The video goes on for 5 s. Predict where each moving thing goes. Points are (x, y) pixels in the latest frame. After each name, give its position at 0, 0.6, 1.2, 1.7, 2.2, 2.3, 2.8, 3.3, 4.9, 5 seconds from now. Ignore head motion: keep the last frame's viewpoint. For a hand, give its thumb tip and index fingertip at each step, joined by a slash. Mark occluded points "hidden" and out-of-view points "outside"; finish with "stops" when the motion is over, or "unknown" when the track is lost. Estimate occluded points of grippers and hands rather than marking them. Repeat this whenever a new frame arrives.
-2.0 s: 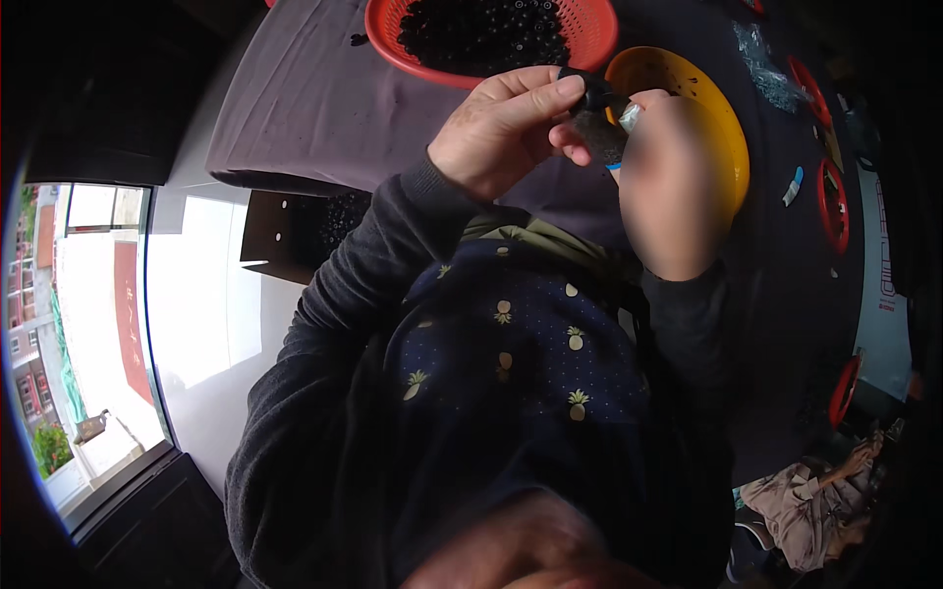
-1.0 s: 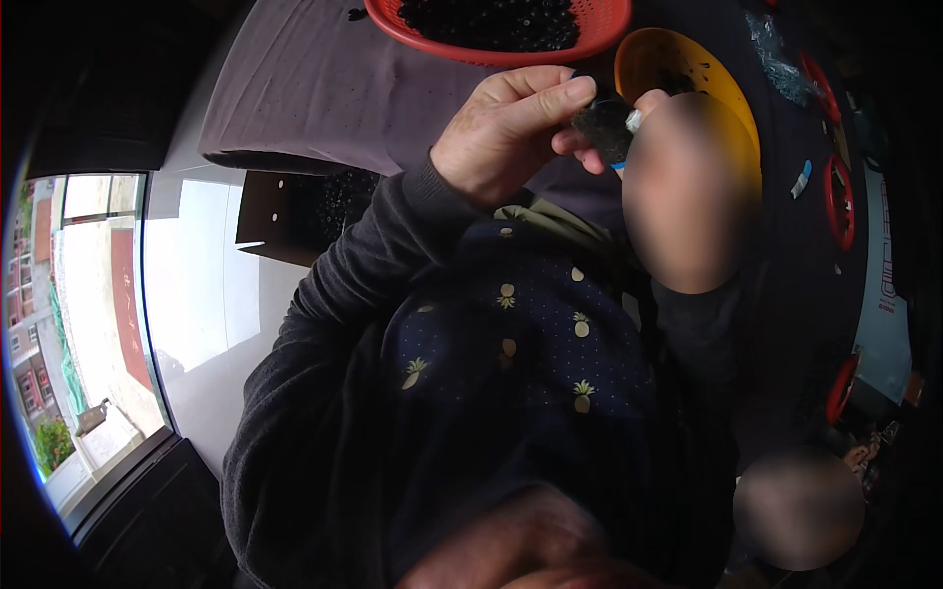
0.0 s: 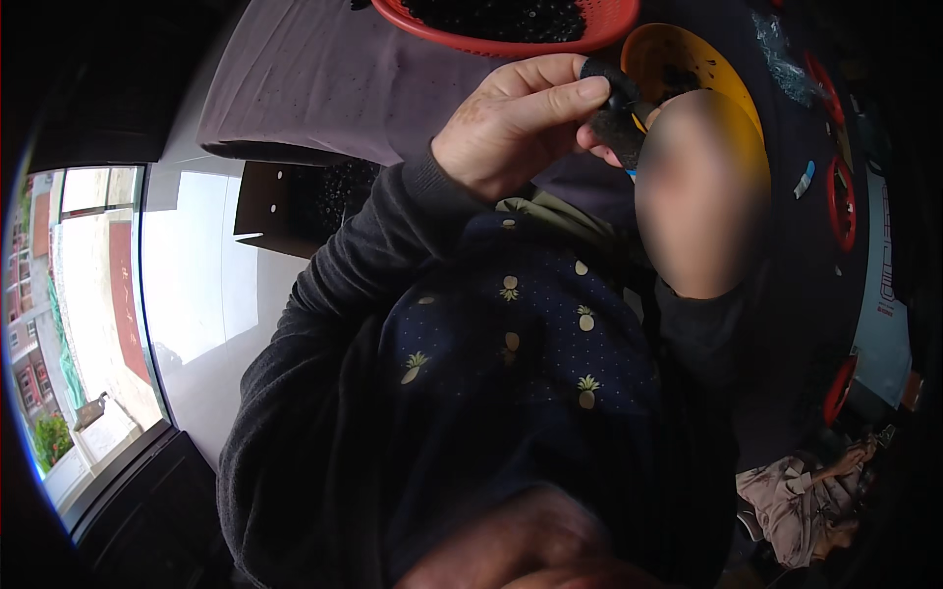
left hand: (590, 78)/(627, 90) (591, 93)/(631, 78) (585, 95)/(626, 80) (586, 97)/(623, 80) (587, 96)/(625, 79) (590, 94)/(629, 75) (565, 83)/(619, 68) (573, 101)/(619, 70) stops
right hand: (601, 135)/(658, 129) (601, 134)/(656, 134) (599, 136)/(651, 138) (604, 134)/(658, 135) (610, 133)/(655, 133) (613, 133)/(661, 132) (628, 138)/(663, 112) (612, 134)/(653, 119) (623, 149)/(651, 124) (630, 144)/(665, 115)

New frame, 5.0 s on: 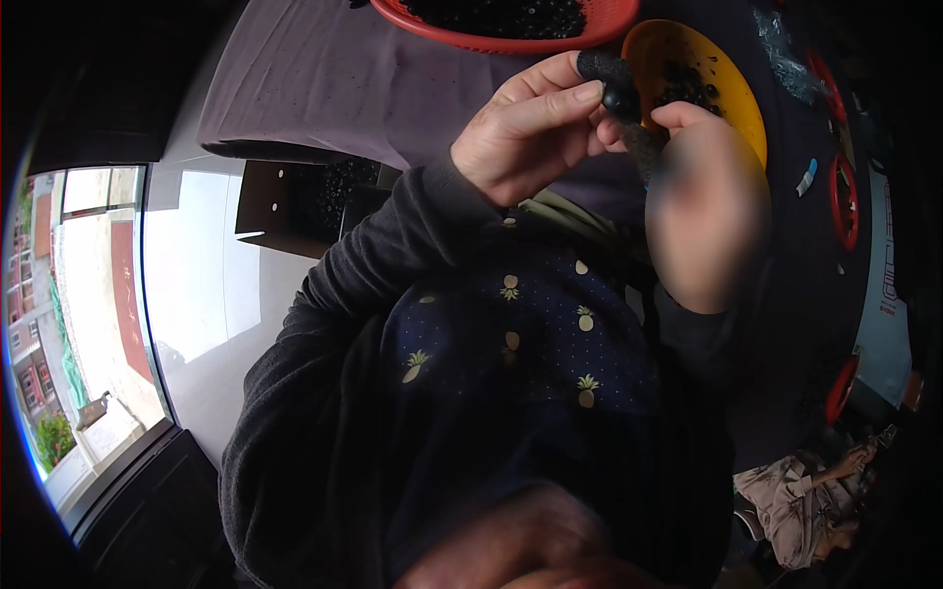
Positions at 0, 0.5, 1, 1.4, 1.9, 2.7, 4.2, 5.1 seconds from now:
small knife with tape-wrapped handle: (658, 129) (678, 152) (695, 174) (705, 156) (712, 142) (682, 150) hidden (630, 114)
small black round piece: (616, 100) (624, 109) (647, 124) hidden hidden hidden hidden hidden
left hand: (574, 92)/(621, 66) (607, 101)/(629, 80) (626, 116)/(659, 99) (552, 56)/(562, 49) (499, 2)/outside (502, 14)/(498, 8) (537, 73)/(588, 68) (554, 85)/(601, 82)
right hand: (629, 139)/(664, 109) (639, 153)/(645, 108) (642, 152)/(663, 121) (723, 136)/(741, 121) (712, 144)/(721, 134) (676, 153)/(689, 143) (574, 113)/(602, 73) (575, 130)/(628, 108)

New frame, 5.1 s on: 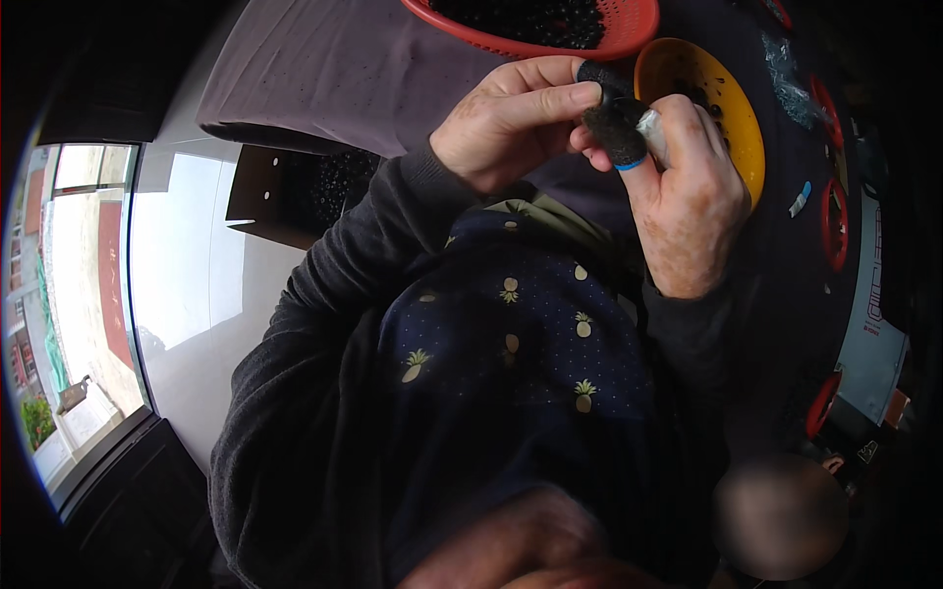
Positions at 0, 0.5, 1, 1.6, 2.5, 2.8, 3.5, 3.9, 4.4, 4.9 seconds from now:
small knife with tape-wrapped handle: (650, 128) (649, 138) (660, 137) (690, 132) (682, 147) (680, 152) (673, 151) (677, 155) (672, 151) (667, 152)
small black round piece: (610, 100) (616, 103) (617, 99) (630, 105) (646, 118) (644, 115) (642, 118) stops
left hand: (584, 92)/(626, 95) (595, 87)/(615, 110) (591, 84)/(619, 113) (612, 99)/(647, 118) (620, 105)/(656, 100) (618, 107)/(655, 106) (617, 110)/(651, 109) (621, 105)/(644, 115) (617, 105)/(652, 109) (615, 111)/(648, 116)
right hand: (596, 138)/(649, 122) (598, 145)/(650, 135) (607, 142)/(664, 125) (655, 133)/(668, 106) (633, 147)/(684, 142) (630, 144)/(683, 141) (624, 151)/(677, 148) (631, 152)/(682, 146) (623, 150)/(680, 145) (630, 156)/(671, 148)

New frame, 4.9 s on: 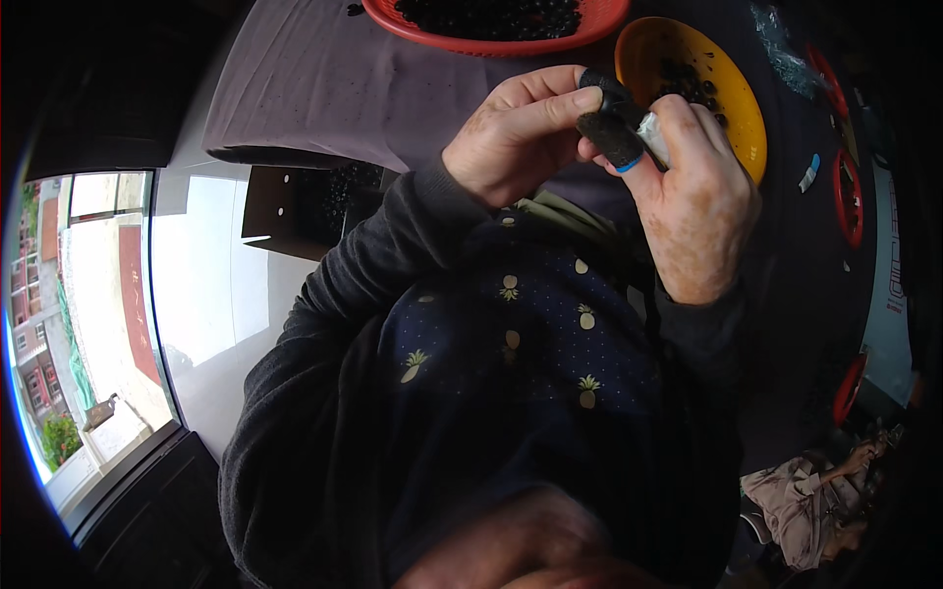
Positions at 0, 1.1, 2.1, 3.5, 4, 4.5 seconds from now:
small knife with tape-wrapped handle: (650, 130) (666, 113) (668, 134) (662, 143) (655, 139) (659, 150)
small black round piece: (611, 100) (611, 96) (622, 102) (619, 125) stops
left hand: (587, 95)/(625, 96) (590, 97)/(626, 107) (597, 90)/(627, 89) (603, 98)/(628, 135) (608, 99)/(625, 140) (616, 108)/(631, 138)
right hand: (613, 139)/(652, 125) (627, 128)/(652, 102) (615, 127)/(652, 98) (638, 156)/(667, 133) (648, 160)/(671, 134) (641, 167)/(666, 143)

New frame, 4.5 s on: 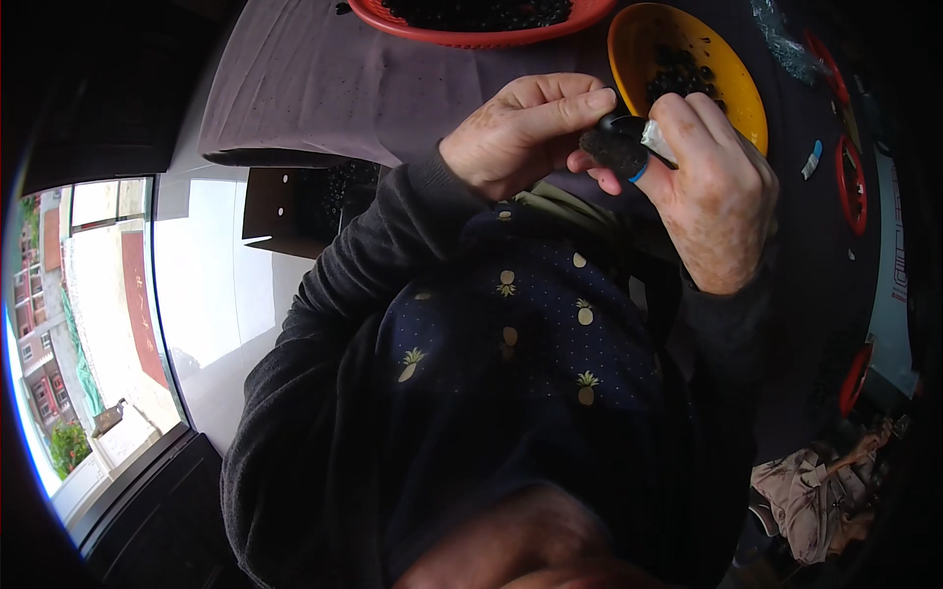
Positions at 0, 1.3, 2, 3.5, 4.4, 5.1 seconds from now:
small knife with tape-wrapped handle: (654, 135) (653, 124) (652, 128) (696, 148) (686, 147) (699, 164)
small black round piece: (613, 118) (621, 103) (619, 102) (625, 120) (627, 109) (638, 124)
left hand: (606, 94)/(624, 124) (596, 81)/(628, 110) (600, 92)/(626, 98) (601, 94)/(638, 118) (599, 105)/(607, 90) (600, 129)/(619, 102)
right hand: (637, 153)/(660, 128) (625, 138)/(666, 120) (617, 138)/(658, 117) (633, 142)/(622, 94) (652, 125)/(636, 96) (653, 137)/(643, 106)

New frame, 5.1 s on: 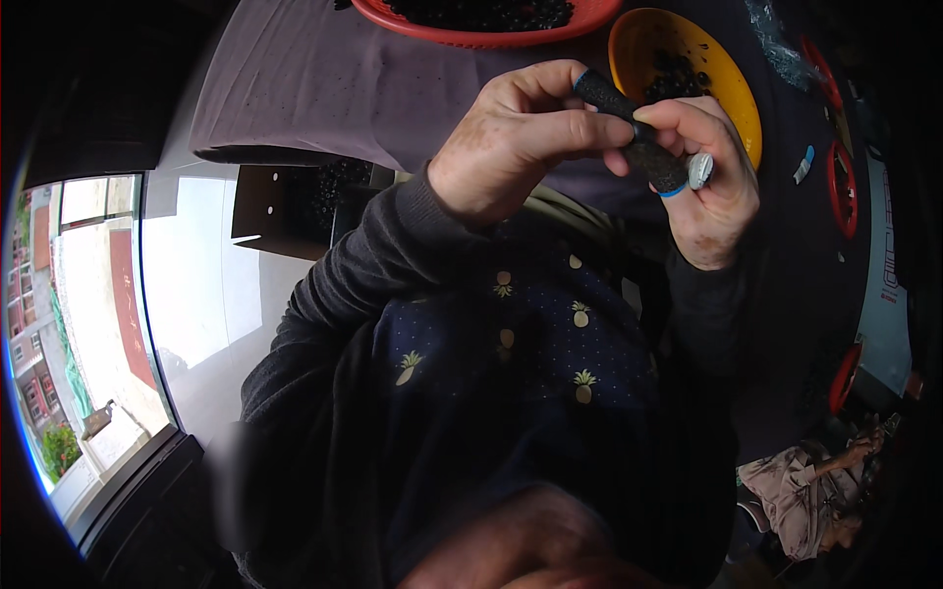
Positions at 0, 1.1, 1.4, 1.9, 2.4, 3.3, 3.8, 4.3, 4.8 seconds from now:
small knife with tape-wrapped handle: (700, 169) (689, 158) (680, 159) (670, 161) (662, 163) (634, 150) (642, 85) (632, 92) (631, 102)
small black round piece: hidden hidden hidden hidden hidden hidden (564, 68) (587, 71) (599, 75)
left hand: (606, 133)/(625, 108) (613, 118)/(622, 114) (609, 119)/(623, 123) (558, 31)/(555, 19) (455, 0)/outside outside (537, 58)/(580, 49) (561, 67)/(600, 63) (574, 69)/(610, 68)
right hand: (656, 142)/(648, 112) (639, 151)/(639, 115) (654, 146)/(647, 103) (697, 136)/(693, 106) (643, 167)/(640, 151) (612, 151)/(615, 146) (617, 90)/(631, 77) (574, 107)/(632, 91) (582, 116)/(634, 100)

